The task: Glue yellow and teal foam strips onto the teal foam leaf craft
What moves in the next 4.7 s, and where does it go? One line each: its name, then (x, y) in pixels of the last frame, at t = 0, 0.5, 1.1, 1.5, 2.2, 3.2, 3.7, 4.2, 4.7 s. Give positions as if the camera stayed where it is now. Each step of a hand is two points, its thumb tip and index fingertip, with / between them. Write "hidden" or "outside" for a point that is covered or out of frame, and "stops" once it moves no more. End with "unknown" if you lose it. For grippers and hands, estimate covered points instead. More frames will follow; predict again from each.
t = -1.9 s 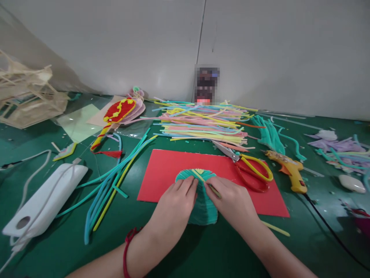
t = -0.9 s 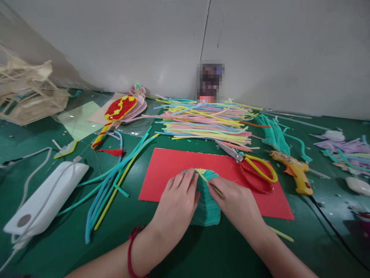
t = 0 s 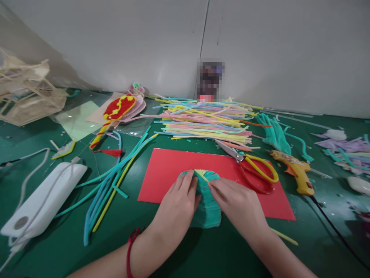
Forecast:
pale yellow pipe cleaner strip: (207, 181) (207, 181) (218, 188) (218, 188) (216, 187) (232, 156) (238, 152) (225, 151) (225, 151)
right hand: (213, 185)/(212, 191) (213, 184)/(213, 191) (213, 184)/(212, 185) (209, 181)/(206, 180) (208, 178)/(204, 178) (205, 176)/(203, 179) (212, 174)/(208, 175) (217, 191)/(211, 174) (211, 192)/(205, 172)

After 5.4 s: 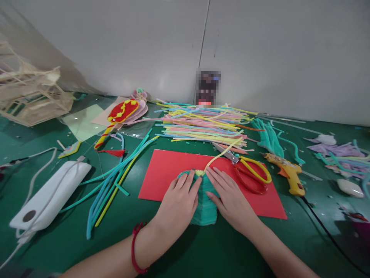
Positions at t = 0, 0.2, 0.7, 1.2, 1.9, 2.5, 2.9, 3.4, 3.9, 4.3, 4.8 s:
left hand: (197, 191)/(201, 178) (197, 191)/(201, 178) (189, 185)/(195, 173) (189, 187)/(194, 179) (192, 193)/(197, 183) (192, 190)/(199, 174) (193, 190)/(198, 174) (188, 184)/(196, 171) (186, 182)/(193, 171) (186, 183)/(194, 170) (188, 184)/(194, 170)

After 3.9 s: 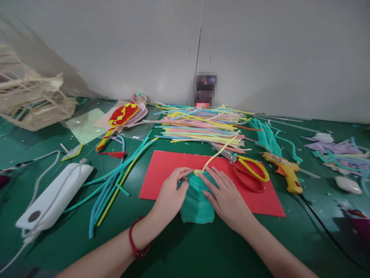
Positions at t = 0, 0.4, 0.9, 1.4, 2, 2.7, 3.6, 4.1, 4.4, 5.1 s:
left hand: (184, 181)/(191, 171) (185, 183)/(192, 170) (187, 184)/(193, 169) (186, 181)/(191, 168) (194, 187)/(198, 174) (193, 187)/(198, 175) (196, 195)/(199, 180) (197, 191)/(199, 175) (198, 189)/(199, 174) (203, 190)/(198, 174)

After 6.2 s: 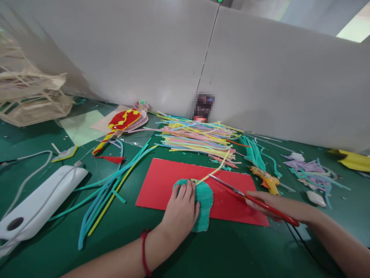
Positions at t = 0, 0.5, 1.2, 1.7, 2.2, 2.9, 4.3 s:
scissors with red and yellow handles: (252, 199) (240, 194) (238, 192) (246, 193) (246, 194) stops
right hand: (245, 204)/(256, 210) (230, 198)/(243, 201) (231, 199)/(241, 200) (240, 201)/(250, 202) unknown

